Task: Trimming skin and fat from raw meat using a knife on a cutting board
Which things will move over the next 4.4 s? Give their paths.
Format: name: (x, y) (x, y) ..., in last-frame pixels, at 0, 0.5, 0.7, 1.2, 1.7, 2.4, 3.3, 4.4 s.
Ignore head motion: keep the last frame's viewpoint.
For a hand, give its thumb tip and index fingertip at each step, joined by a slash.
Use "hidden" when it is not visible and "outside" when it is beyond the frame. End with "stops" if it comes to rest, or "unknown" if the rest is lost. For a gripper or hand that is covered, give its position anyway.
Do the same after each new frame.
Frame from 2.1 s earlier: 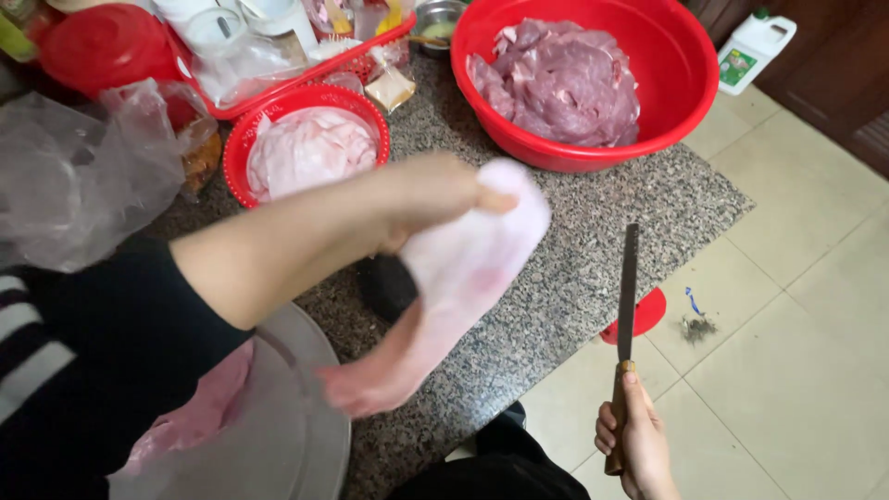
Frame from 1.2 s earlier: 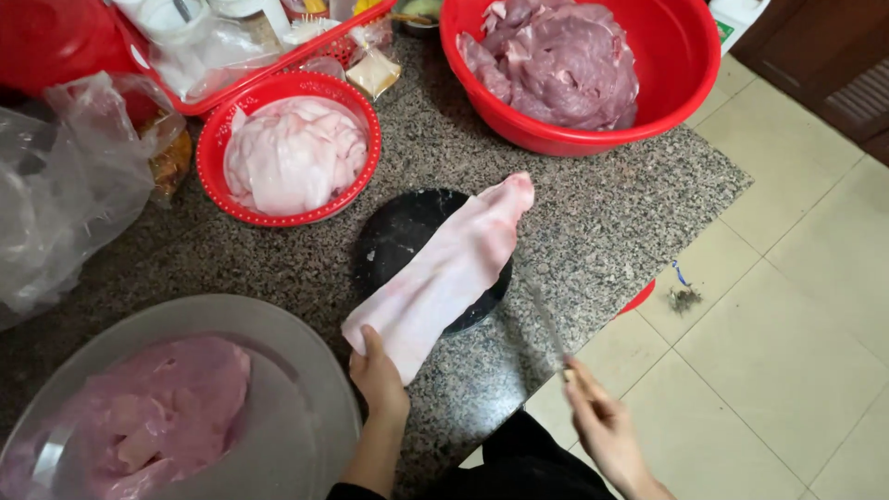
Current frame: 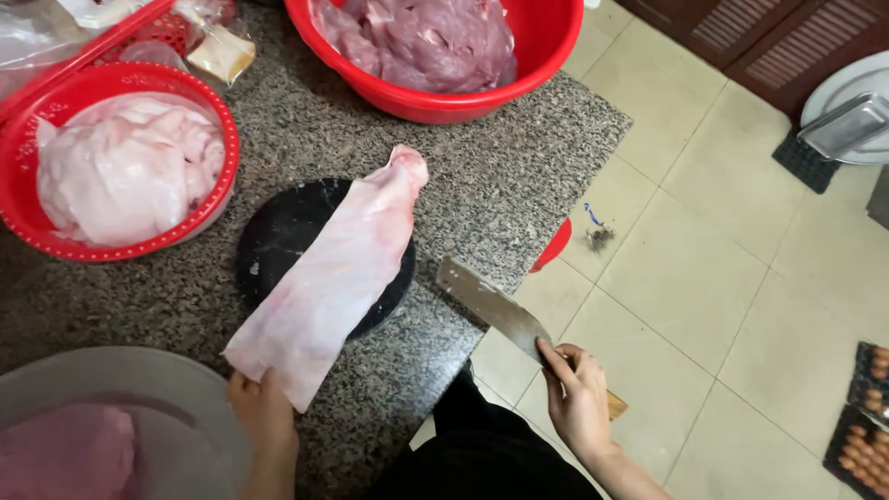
wooden-handled knife: (521, 331) (344, 377) (271, 431) outside (317, 423) (567, 379) (560, 347) (330, 357)
long strip of pork skin: (333, 275) (345, 274) (345, 274) (345, 274) (345, 274) (345, 274) (353, 271) (336, 278)
left hand: (265, 367)/(255, 363) (345, 418)/(314, 371) (242, 472)/(185, 443) outside outside unknown
right hand: (546, 369)/(539, 343) (417, 391)/(360, 372) (358, 414)/(279, 427) (299, 460)/(203, 499) (369, 433)/(334, 424) (579, 411)/(570, 403) (574, 383)/(575, 355) (368, 400)/(362, 367)

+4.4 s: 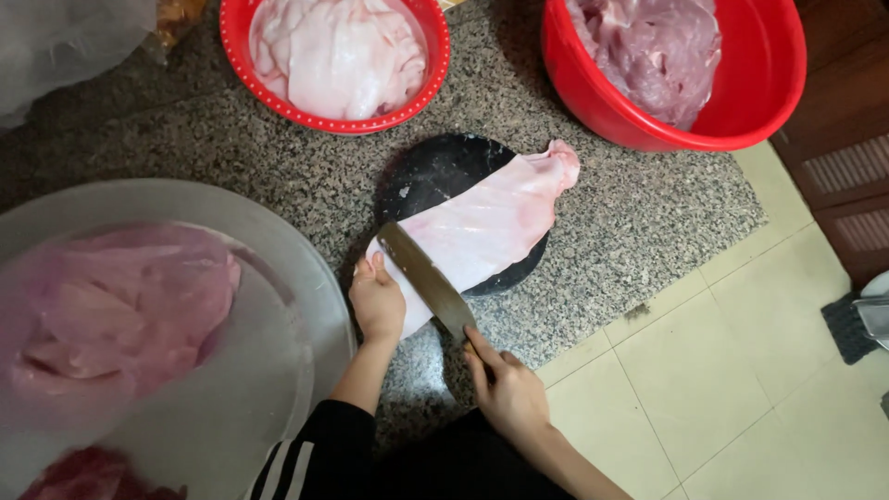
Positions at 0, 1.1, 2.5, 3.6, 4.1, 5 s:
wooden-handled knife: (444, 303) (426, 255) (461, 242) (510, 280) (513, 274) (523, 245)
long strip of pork skin: (472, 233) (473, 234) (471, 233) (476, 229) (477, 227) (495, 218)
left hand: (376, 255)/(383, 268) (371, 262)/(376, 267) (364, 264)/(365, 267) (362, 264)/(359, 277) (360, 264)/(358, 273) (433, 253)/(391, 265)
right hand: (467, 358)/(469, 326) (442, 312)/(444, 285) (477, 300)/(477, 275) (522, 326)/(520, 303) (525, 318)/(524, 296) (544, 275)/(532, 264)

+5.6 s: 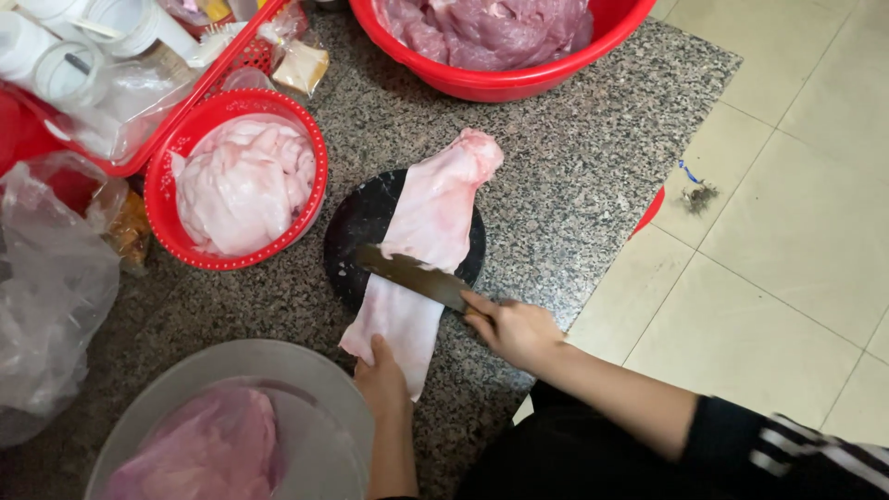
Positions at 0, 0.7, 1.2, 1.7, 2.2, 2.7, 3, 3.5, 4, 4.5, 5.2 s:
wooden-handled knife: (442, 287) (419, 274) (416, 268) (474, 262) (449, 311) (444, 296) (431, 287) (445, 285) (456, 284) (458, 277) (502, 264)
long strip of pork skin: (417, 257) (411, 259) (406, 260) (403, 267) (407, 260) (406, 260) (411, 260) (409, 258) (408, 258) (409, 261) (405, 275)
left hand: (374, 338)/(369, 357) (366, 343)/(366, 345) (359, 348)/(362, 351) (346, 355)/(355, 358) (370, 350)/(333, 353) (403, 306)/(365, 290) (402, 306)/(364, 291) (402, 305)/(364, 291) (401, 306)/(364, 290) (400, 308)/(363, 294) (409, 320)/(437, 324)
right hand: (466, 318)/(464, 292) (450, 301)/(449, 276) (446, 293)/(446, 271) (500, 271)/(490, 282) (491, 341)/(480, 315) (481, 327)/(471, 303) (471, 316)/(461, 294) (482, 313)/(474, 290) (493, 312)/(484, 290) (489, 302)/(479, 279) (522, 273)/(536, 296)

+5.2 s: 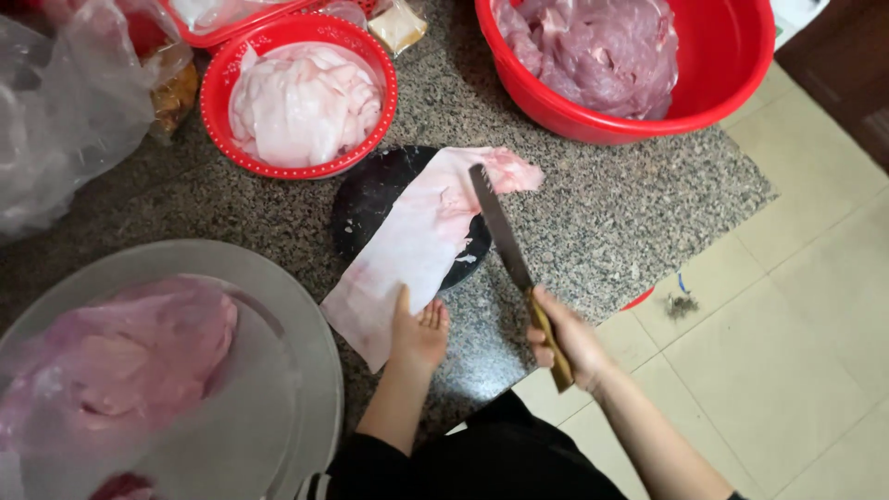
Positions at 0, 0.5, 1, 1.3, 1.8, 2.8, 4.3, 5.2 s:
wooden-handled knife: (517, 271) (475, 326) (506, 280) (454, 294) (452, 275) (429, 243) (483, 254) (542, 320)
long strip of pork skin: (417, 247) (417, 235) (414, 238) (412, 244) (420, 238) (409, 239) (386, 256) (407, 254)
left hand: (405, 288)/(425, 304) (379, 297)/(371, 298) (347, 306)/(357, 313) (357, 317)/(374, 331) (363, 256)/(333, 254) (346, 266)/(342, 291) (306, 280)/(299, 295) (389, 173)/(368, 154)
right hand: (532, 286)/(534, 313) (501, 354)/(484, 338) (524, 321)/(525, 299) (486, 334)/(486, 305) (482, 312)/(483, 285) (453, 275)/(455, 256) (503, 259)/(509, 285) (540, 324)/(533, 305)

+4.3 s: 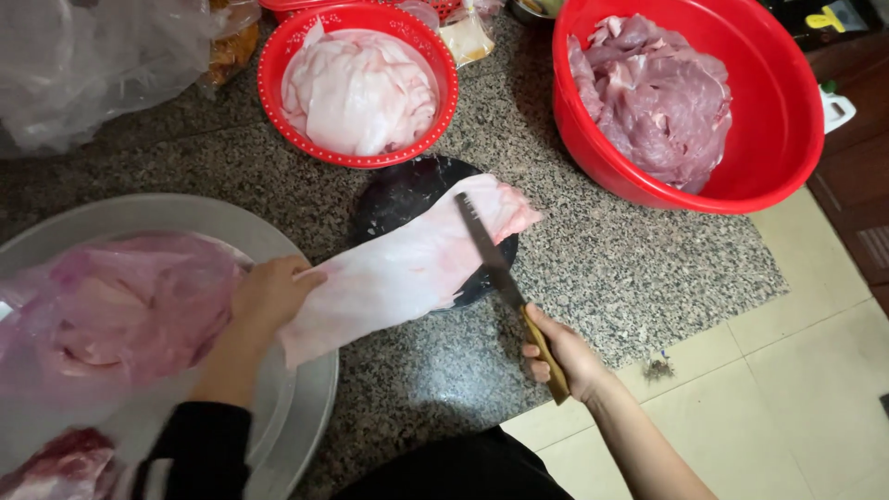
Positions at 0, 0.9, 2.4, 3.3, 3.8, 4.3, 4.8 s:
wooden-handled knife: (508, 292) (550, 370) (439, 319) (463, 313) (458, 296) (463, 297) (539, 314)
long strip of pork skin: (406, 268) (423, 269) (410, 286) (412, 293) (408, 285) (407, 284) (401, 283)
round black cutting board: (433, 233) (442, 242) (452, 266) stops
left hand: (325, 276)/(312, 288) (425, 185)/(409, 161) (421, 313)/(408, 270) (422, 312)/(410, 270) (421, 313)/(405, 270) stops
right hand: (529, 301)/(527, 328) (549, 374)/(543, 352) (443, 372)/(457, 343) (468, 366)/(478, 337) (460, 348)/(471, 320) (468, 349)/(477, 323) (556, 328)/(531, 338)

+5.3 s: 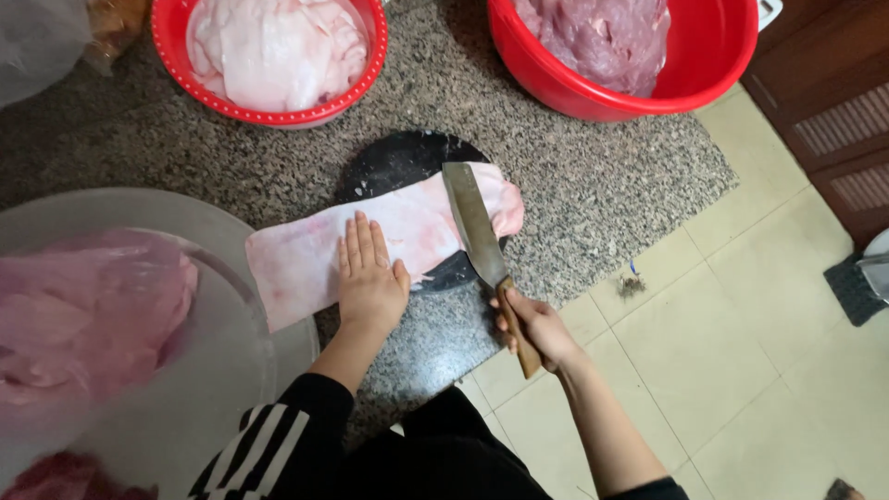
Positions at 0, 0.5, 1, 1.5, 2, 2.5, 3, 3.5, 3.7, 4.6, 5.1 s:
wooden-handled knife: (489, 264) (558, 334) (469, 278) (469, 275) (452, 249) (456, 254) (463, 261) (463, 274) (441, 231) (592, 416) (602, 389)
long strip of pork skin: (382, 239) (381, 244) (376, 243) (378, 242) (378, 245) (377, 243) (376, 242) (374, 245) (374, 241) (343, 257) (343, 257)
fatty pork skin end piece: hidden hidden hidden hidden hidden hidden hidden hidden hidden (489, 213) (517, 222)
left hand: (399, 264)/(372, 224) (401, 264)/(373, 224) (400, 266)/(373, 227) (430, 230)/(406, 192) (431, 231)/(407, 193) (434, 235)/(407, 196) (435, 236)/(405, 196) (436, 235)/(409, 193) (435, 235)/(407, 192) (491, 223)/(451, 182) (523, 236)/(508, 218)
right hand: (507, 287)/(493, 304) (576, 370)/(561, 382) (485, 341)/(493, 324) (493, 339)/(493, 295) (472, 301)/(473, 258) (475, 309)/(469, 266) (481, 319)/(475, 274) (482, 337)/(485, 291) (465, 296)/(466, 251) (582, 489)/(605, 452) (600, 439)/(627, 406)

